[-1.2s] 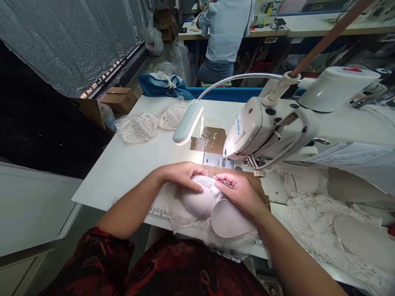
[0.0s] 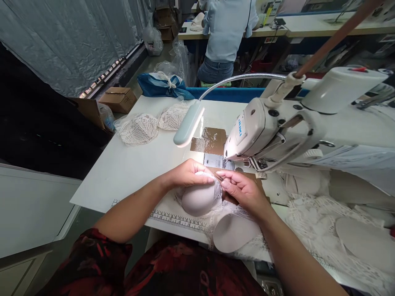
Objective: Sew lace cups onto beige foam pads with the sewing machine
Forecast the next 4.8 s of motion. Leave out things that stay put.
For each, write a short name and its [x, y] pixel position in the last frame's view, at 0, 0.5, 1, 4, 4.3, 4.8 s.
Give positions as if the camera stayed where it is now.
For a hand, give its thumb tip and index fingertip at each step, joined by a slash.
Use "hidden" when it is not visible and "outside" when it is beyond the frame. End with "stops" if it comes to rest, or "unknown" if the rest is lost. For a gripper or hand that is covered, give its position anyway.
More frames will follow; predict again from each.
lace bra cup with beige foam pad: [199, 197] [198, 201] [196, 200] [298, 285] [219, 249] [187, 238]
lace bra cup with beige foam pad: [235, 232] [234, 234] [234, 236] [311, 258] [234, 226] [207, 220]
black thread snips: [222, 178] [220, 181] [224, 177] hidden hidden [281, 234]
left hand: [214, 181]/[216, 182] [217, 185]/[216, 187] [215, 184]/[210, 185] [374, 254]/outside [246, 214]/[248, 197] [197, 201]/[204, 195]
right hand: [222, 181]/[215, 174] [219, 183]/[216, 182] [227, 180]/[224, 177] [270, 222]/[264, 206] [270, 231]/[258, 210] [203, 206]/[199, 203]

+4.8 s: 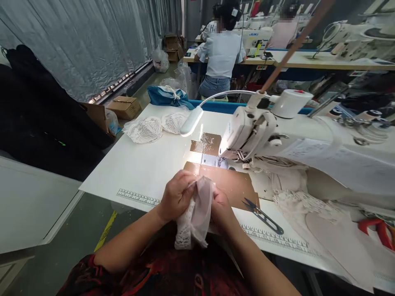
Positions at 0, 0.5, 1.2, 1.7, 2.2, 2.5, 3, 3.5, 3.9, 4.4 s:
lace bra cup with beige foam pad: [185, 220] [161, 190] [141, 167] stops
lace bra cup with beige foam pad: [202, 209] [198, 202] [205, 195] [209, 225] [201, 213] [200, 206] [209, 198] [197, 215] [196, 217] [201, 219]
left hand: [195, 184]/[201, 181] [168, 161]/[173, 167] [197, 192]/[197, 189] [206, 239]/[214, 199] [183, 212]/[190, 207] [182, 187]/[189, 187] [196, 222]/[185, 221] [198, 216]/[200, 206] [201, 207]/[201, 205] [209, 205]/[204, 207]
right hand: [199, 190]/[196, 190] [204, 186]/[199, 183] [216, 193]/[215, 194] [209, 217]/[204, 219] [216, 204]/[215, 198] [220, 202]/[220, 212] [228, 192]/[231, 201] [204, 205]/[205, 212] [203, 202]/[206, 211] [211, 198]/[212, 207]

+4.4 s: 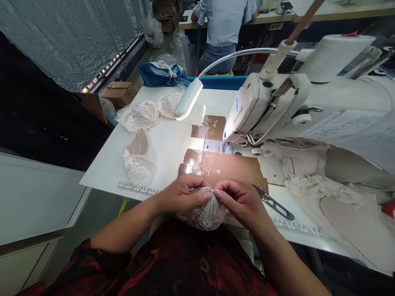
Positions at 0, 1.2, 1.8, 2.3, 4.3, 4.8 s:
lace bra cup with beige foam pad: [140, 159] [140, 159] [140, 159] [140, 159] [248, 190] [211, 195]
lace bra cup with beige foam pad: [204, 209] [204, 161] [207, 155] [205, 151] [143, 156] [143, 156]
left hand: [212, 198]/[207, 198] [224, 170]/[217, 174] [221, 155]/[225, 152] [218, 152]/[224, 147] [174, 190]/[172, 160] [181, 199]/[190, 201]
right hand: [214, 190]/[216, 198] [232, 167]/[225, 171] [234, 165]/[223, 158] [233, 165]/[221, 157] [211, 214]/[208, 205] [232, 204]/[241, 212]

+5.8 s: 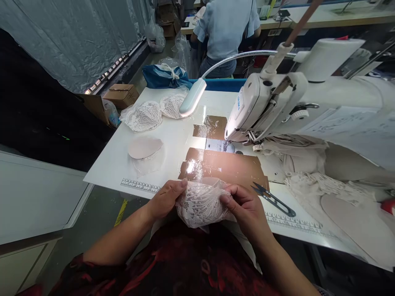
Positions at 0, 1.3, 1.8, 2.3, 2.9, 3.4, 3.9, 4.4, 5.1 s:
lace bra cup with beige foam pad: [202, 202] [215, 208] [157, 143] [205, 159] [206, 154] [206, 151] [205, 169] [206, 176] [214, 181]
left hand: [184, 178]/[192, 200] [218, 190]/[214, 195] [184, 135]/[179, 143] [227, 165]/[219, 171] [225, 153]/[226, 153] [220, 151]/[225, 145] [213, 165]/[223, 165] [219, 162]/[209, 156] [220, 168]/[224, 163]
right hand: [221, 196]/[223, 201] [219, 185]/[222, 192] [248, 168]/[243, 167] [232, 168]/[225, 171] [233, 161]/[224, 153] [236, 165]/[224, 154] [233, 166]/[222, 159] [232, 169]/[222, 168] [238, 168]/[227, 165]

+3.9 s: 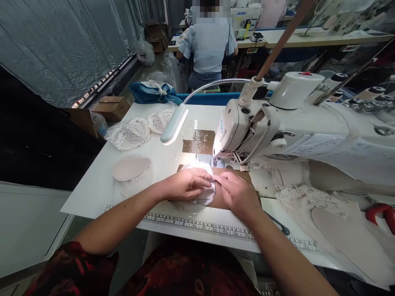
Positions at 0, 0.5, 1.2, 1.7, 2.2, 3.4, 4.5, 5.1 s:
lace bra cup with beige foam pad: [196, 186] [199, 195] [207, 198] [204, 193] [199, 182] [194, 176] stops
left hand: [203, 185]/[213, 184] [209, 183]/[198, 176] [211, 187]/[215, 181] [205, 178]/[214, 168] [201, 168]/[209, 166] [205, 186]/[208, 187] [203, 186]/[211, 186] [206, 183]/[214, 177]
right hand: [224, 183]/[213, 176] [223, 187]/[214, 186] [229, 185]/[219, 182] [225, 179]/[216, 175] [227, 182]/[216, 178] [223, 192]/[215, 193] [224, 190]/[216, 191] [224, 191]/[214, 190]

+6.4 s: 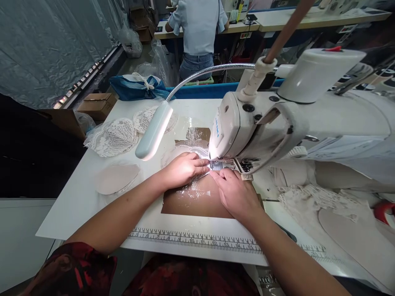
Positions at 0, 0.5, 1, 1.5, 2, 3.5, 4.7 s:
lace bra cup with beige foam pad: [187, 163] [188, 164] [194, 188] [193, 186] [193, 185] [191, 168] [190, 166]
left hand: [202, 172]/[211, 170] [200, 169]/[210, 164] [205, 183]/[200, 181] [198, 180]/[203, 178] [201, 183]/[210, 174] [203, 181]/[208, 171] [200, 180]/[195, 183]

